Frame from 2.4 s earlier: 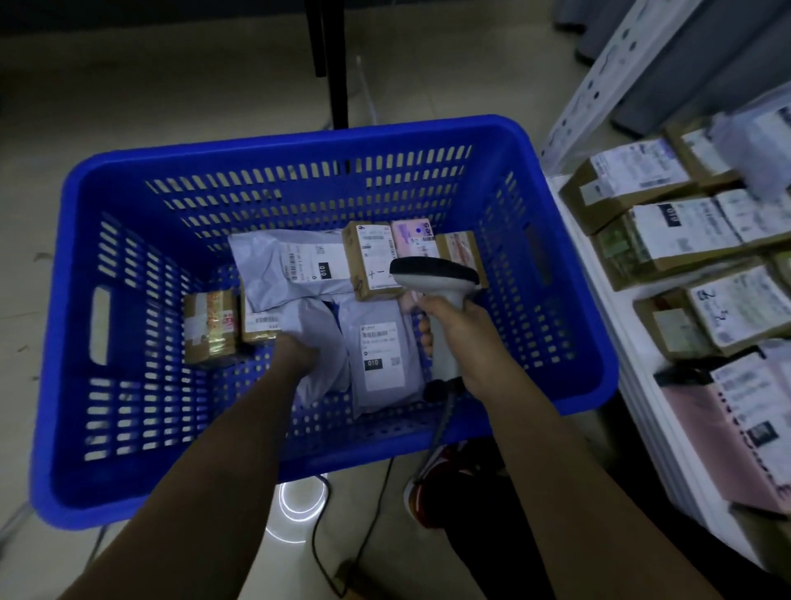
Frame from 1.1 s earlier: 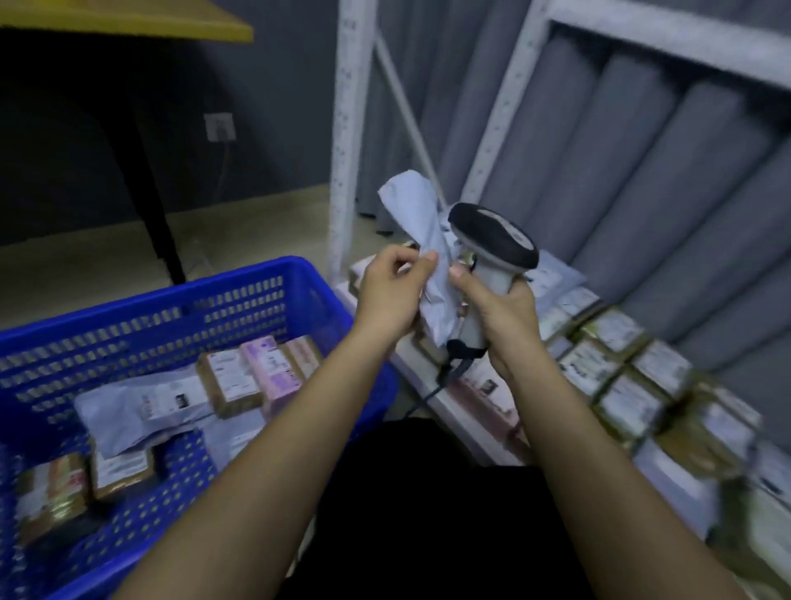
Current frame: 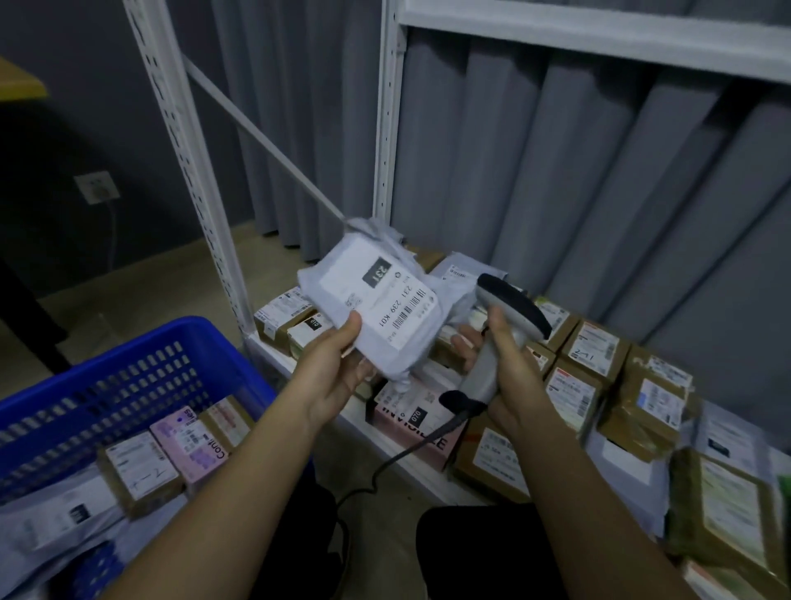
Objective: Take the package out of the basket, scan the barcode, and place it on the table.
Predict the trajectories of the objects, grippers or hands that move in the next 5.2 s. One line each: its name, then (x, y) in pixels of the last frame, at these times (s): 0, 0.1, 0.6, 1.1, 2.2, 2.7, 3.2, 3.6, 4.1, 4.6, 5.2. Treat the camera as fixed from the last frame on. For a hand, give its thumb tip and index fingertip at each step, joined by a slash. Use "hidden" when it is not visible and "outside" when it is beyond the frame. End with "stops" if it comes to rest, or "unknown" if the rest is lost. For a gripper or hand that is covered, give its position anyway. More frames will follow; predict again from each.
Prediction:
handheld barcode scanner: (504, 329) (488, 325) (460, 318) (475, 314) (451, 333) (590, 364) (598, 373) (531, 344) (187, 344) (40, 469) (70, 494)
small grey mailer bag labelled 231: (381, 301) (379, 301) (376, 345) (365, 368) (347, 337) (450, 346) (547, 351) stops
large grey mailer bag labelled 010: (56, 522) (56, 522) (56, 522) (56, 522) (56, 522) (56, 522) (56, 522) (56, 522) (56, 522) (56, 522) (41, 531)
left hand: (362, 317)/(372, 315) (372, 321)/(381, 318) (352, 308)/(298, 262) (354, 358)/(346, 342) (337, 333)/(328, 328) (440, 332)/(438, 335) (518, 301)/(490, 290) (430, 323)/(425, 315) (95, 428)/(107, 409) outside outside
right hand: (484, 312)/(472, 314) (455, 314)/(454, 312) (422, 339)/(436, 317) (447, 329)/(460, 315) (424, 350)/(431, 357) (556, 368)/(562, 377) (569, 376)/(574, 379) (499, 357)/(502, 365) (182, 382)/(186, 378) (23, 498)/(17, 508) (51, 515)/(50, 525)

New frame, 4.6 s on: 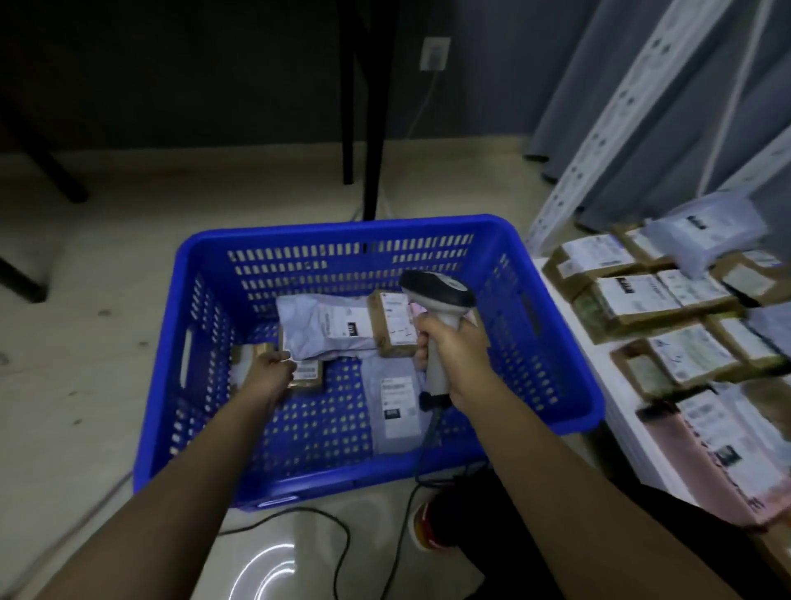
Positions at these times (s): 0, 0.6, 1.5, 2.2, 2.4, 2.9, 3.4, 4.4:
handheld barcode scanner: (439, 309) (394, 328) (461, 297) outside outside outside outside outside
large grey mailer bag labelled 010: (326, 325) (318, 328) (351, 284) (780, 317) outside (724, 390) (661, 312) (704, 338)
left hand: (292, 367)/(297, 369) (311, 346)/(295, 341) (325, 265)/(335, 277) outside outside outside (771, 351)/(752, 327) outside
right hand: (417, 324)/(420, 330) (379, 335)/(379, 342) (443, 309)/(444, 310) outside outside outside outside outside

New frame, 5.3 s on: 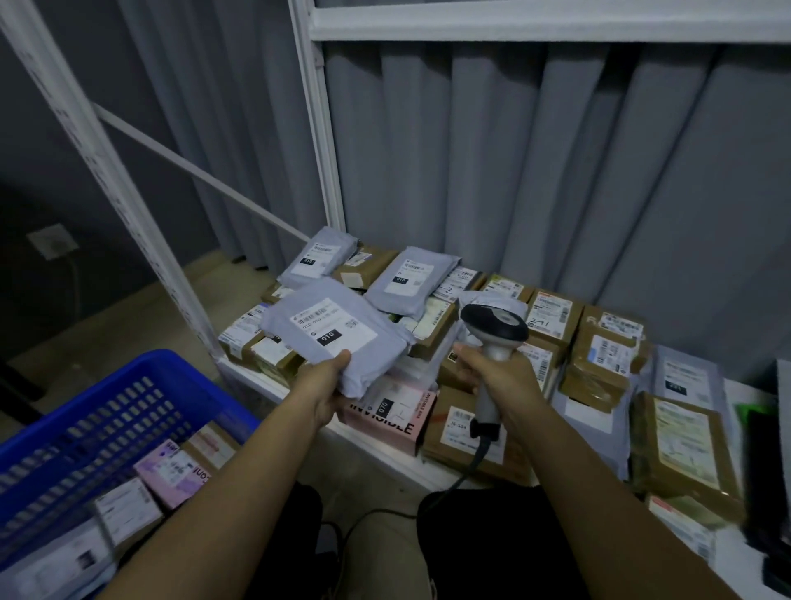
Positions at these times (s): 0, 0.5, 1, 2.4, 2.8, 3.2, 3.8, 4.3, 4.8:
handheld barcode scanner: (494, 339) (419, 342) (241, 386) (159, 470) (176, 460) (168, 458) (245, 332) (353, 316) (365, 327)
large grey mailer bag labelled 010: (334, 332) (342, 359) (346, 367) stops
brown cardboard box marked 4-2: (126, 513) (126, 513) (126, 513) (112, 520) (128, 521) (135, 526) (185, 359) (319, 323) (307, 325)
left hand: (351, 354)/(346, 354) (334, 358)/(331, 353) (127, 448)/(126, 443) (116, 543)/(119, 543) (127, 529)/(125, 545) (132, 528)/(136, 545) (149, 412)/(159, 404) (281, 341)/(277, 340) (284, 347)/(270, 333)
right hand: (455, 343)/(462, 347) (385, 354)/(393, 358) (223, 412)/(235, 415) (155, 482)/(172, 482) (174, 471)/(187, 474) (165, 470)/(179, 472) (223, 348)/(232, 351) (327, 327)/(348, 314) (335, 348)/(347, 354)

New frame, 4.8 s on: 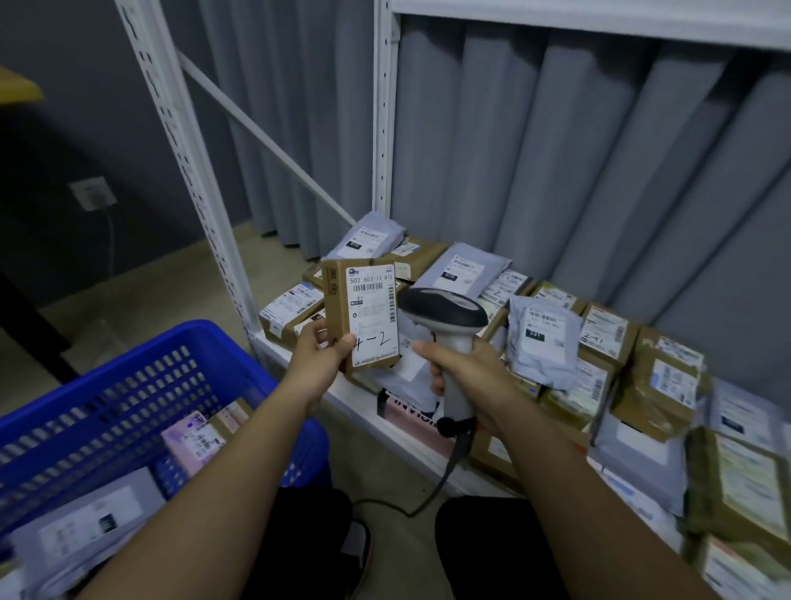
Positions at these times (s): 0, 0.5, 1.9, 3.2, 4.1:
handheld barcode scanner: (447, 325) (466, 327) (683, 403) (547, 342) (481, 345)
brown cardboard box marked 4-2: (363, 313) (366, 317) (530, 351) (465, 286) (503, 313)
left hand: (349, 334)/(332, 317) (353, 339)/(333, 321) (523, 369)/(509, 351) (452, 285)/(462, 285) (403, 348)/(405, 334)
right hand: (413, 344)/(424, 351) (430, 345)/(442, 355) (635, 390)/(639, 407) (515, 354)/(516, 356) (461, 362)/(468, 376)

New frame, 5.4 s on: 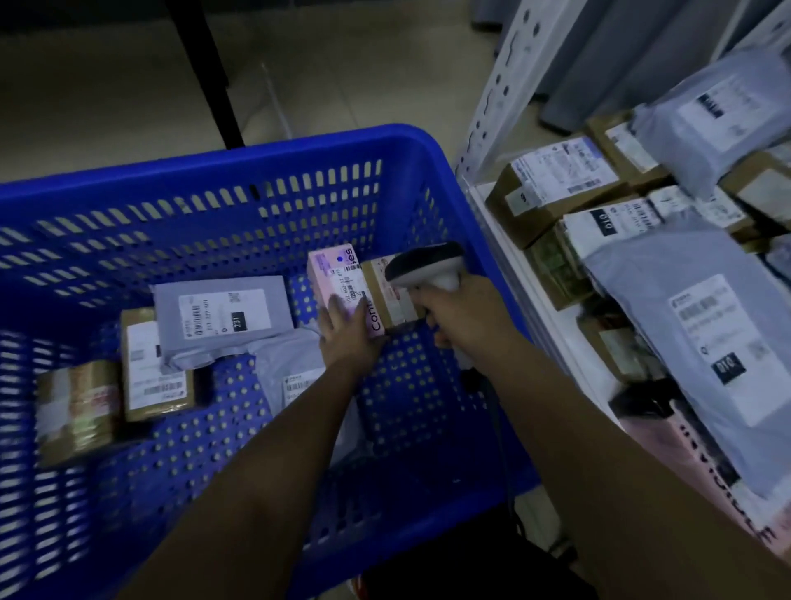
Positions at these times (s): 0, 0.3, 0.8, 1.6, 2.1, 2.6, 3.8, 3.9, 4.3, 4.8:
handheld barcode scanner: (430, 275) (425, 276) (447, 317) hidden outside outside hidden outside outside outside
pink box with purple print: (345, 288) (336, 295) (335, 327) hidden outside outside hidden outside outside outside
left hand: (387, 333)/(360, 294) (374, 338)/(333, 310) (344, 361)/(301, 332) outside outside/(748, 333) outside/(745, 321) outside outside outside outside
right hand: (413, 288)/(420, 302) (412, 295)/(417, 307) (436, 338)/(443, 351) outside outside outside unknown

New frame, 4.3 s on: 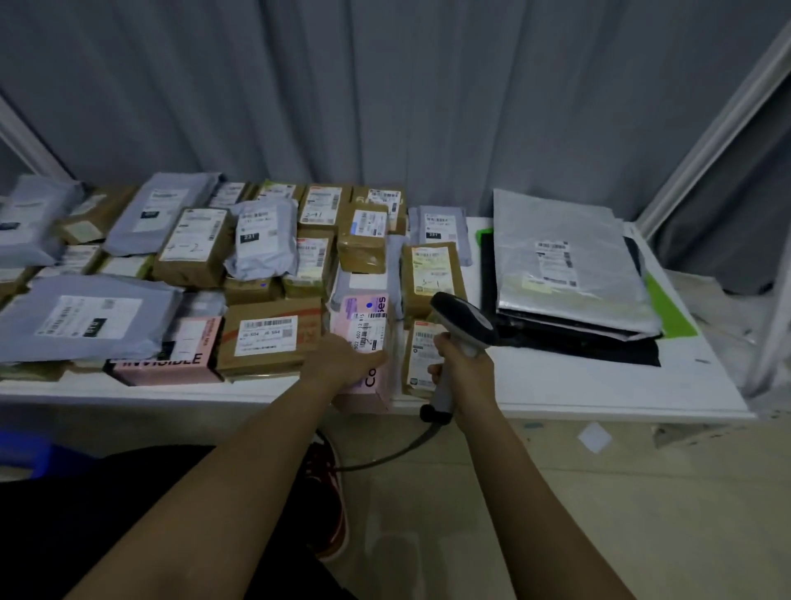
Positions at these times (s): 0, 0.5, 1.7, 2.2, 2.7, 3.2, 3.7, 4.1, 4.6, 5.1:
handheld barcode scanner: (461, 334) (430, 342) outside outside outside outside outside outside outside outside
medium grey mailer bag labelled 010: outside outside outside outside outside outside outside (28, 596) (44, 578) outside
left hand: (386, 350)/(355, 355) (366, 348)/(332, 334) outside outside outside outside outside outside (19, 582)/(19, 591) outside
right hand: (436, 340)/(439, 341) (408, 350)/(408, 357) outside outside outside outside outside outside outside outside

